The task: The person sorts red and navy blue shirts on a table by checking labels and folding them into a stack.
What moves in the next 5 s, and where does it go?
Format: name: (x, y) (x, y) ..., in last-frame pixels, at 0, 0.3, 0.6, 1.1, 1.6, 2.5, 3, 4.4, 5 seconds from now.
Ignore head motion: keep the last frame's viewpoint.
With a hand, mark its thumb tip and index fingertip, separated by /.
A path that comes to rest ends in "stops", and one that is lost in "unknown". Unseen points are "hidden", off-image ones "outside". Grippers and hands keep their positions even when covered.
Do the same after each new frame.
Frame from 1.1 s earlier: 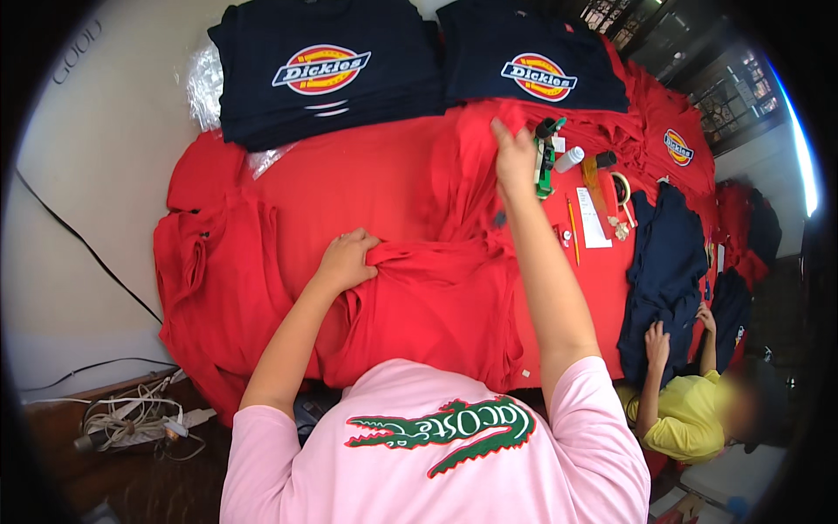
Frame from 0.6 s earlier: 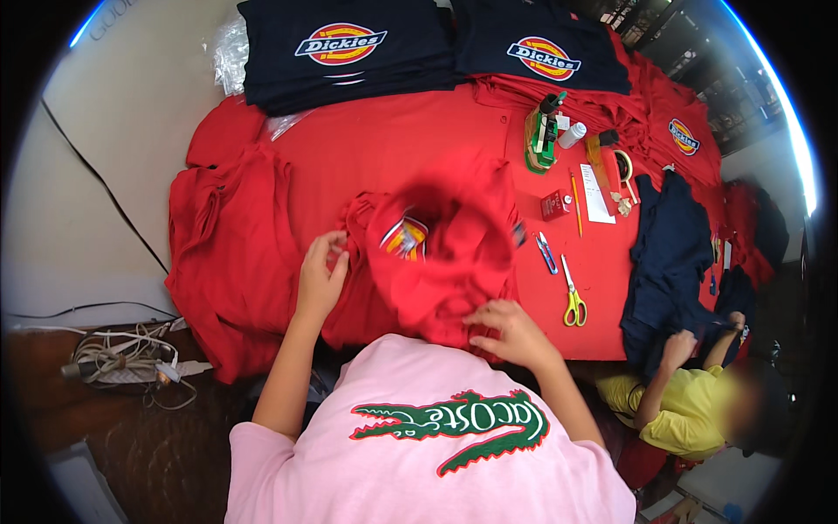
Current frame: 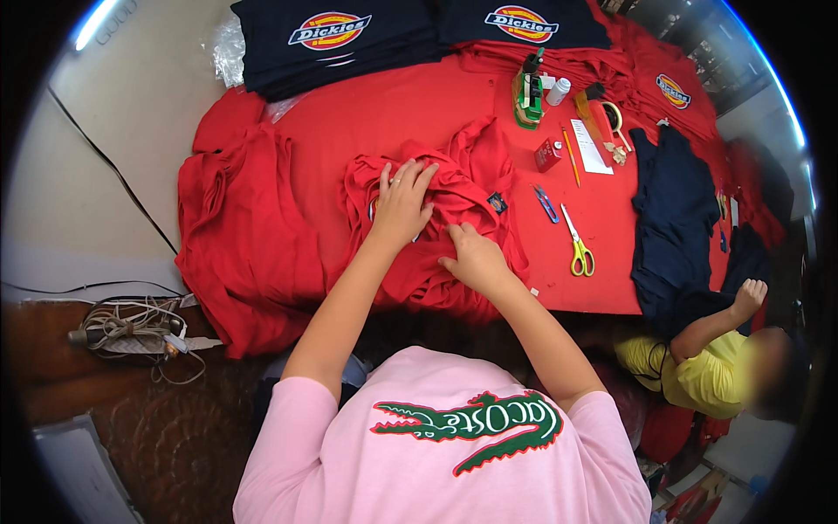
red Dickies sleeveless shirt: (439, 210) (440, 198) (444, 259) (440, 476) (425, 260) (445, 244) (461, 332) (256, 234) (256, 234)
stack of red shirts: (419, 282) (419, 282) (419, 282) (419, 282) (419, 282) (419, 282) (419, 282) (441, 238) (483, 304)
left hand: (424, 200)/(429, 173) (336, 147)/(334, 121) (142, 345)/(130, 251) outside (345, 201)/(343, 176) (414, 240)/(430, 181) (369, 386)/(369, 363) (369, 270)/(345, 236) (455, 335)/(485, 312)
right hand: (443, 257)/(453, 242) (566, 248)/(588, 250) (689, 448)/(724, 443) outside (528, 198)/(531, 191) (511, 232)/(510, 223) (563, 359)/(570, 347) (518, 278)/(538, 282) (598, 408)/(602, 386)

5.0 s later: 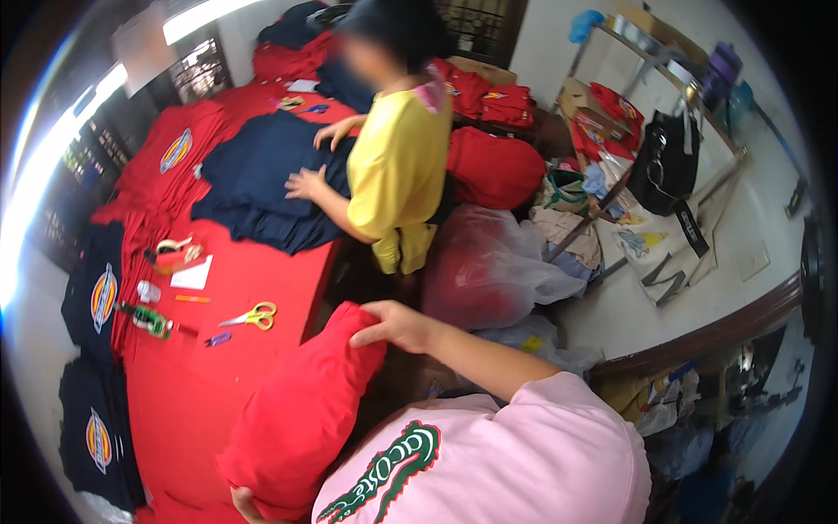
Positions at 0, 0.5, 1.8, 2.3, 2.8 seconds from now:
stack of red shirts: (301, 406) (482, 311) (496, 170) (496, 170) hidden
left hand: (252, 473)/(257, 437) (428, 329)/(438, 307) (488, 234)/(458, 153) unknown
right hand: (355, 346)/(344, 333) (559, 247)/(561, 242) (524, 312)/(517, 306) (422, 314)/(411, 309) (280, 430)/(277, 431)

